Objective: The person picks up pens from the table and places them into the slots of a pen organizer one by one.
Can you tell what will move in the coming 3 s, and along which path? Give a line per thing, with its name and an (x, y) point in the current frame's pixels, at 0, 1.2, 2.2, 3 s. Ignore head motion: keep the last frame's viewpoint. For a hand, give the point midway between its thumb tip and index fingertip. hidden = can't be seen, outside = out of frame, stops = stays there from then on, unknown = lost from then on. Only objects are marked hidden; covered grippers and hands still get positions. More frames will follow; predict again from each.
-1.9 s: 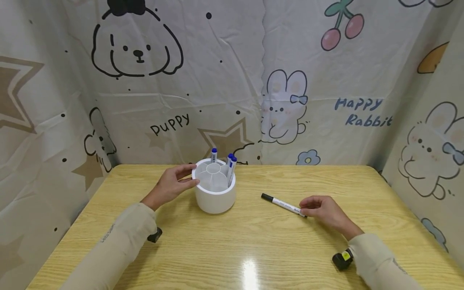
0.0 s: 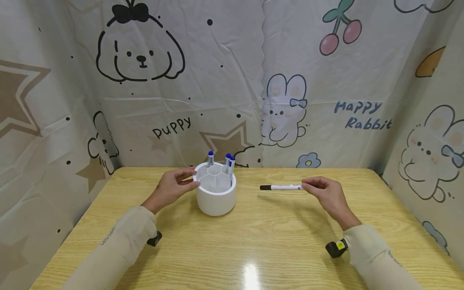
white marker with black cap: (282, 188) (268, 175) (252, 176) (240, 177)
right hand: (300, 182) (288, 168) (272, 166) (254, 162)

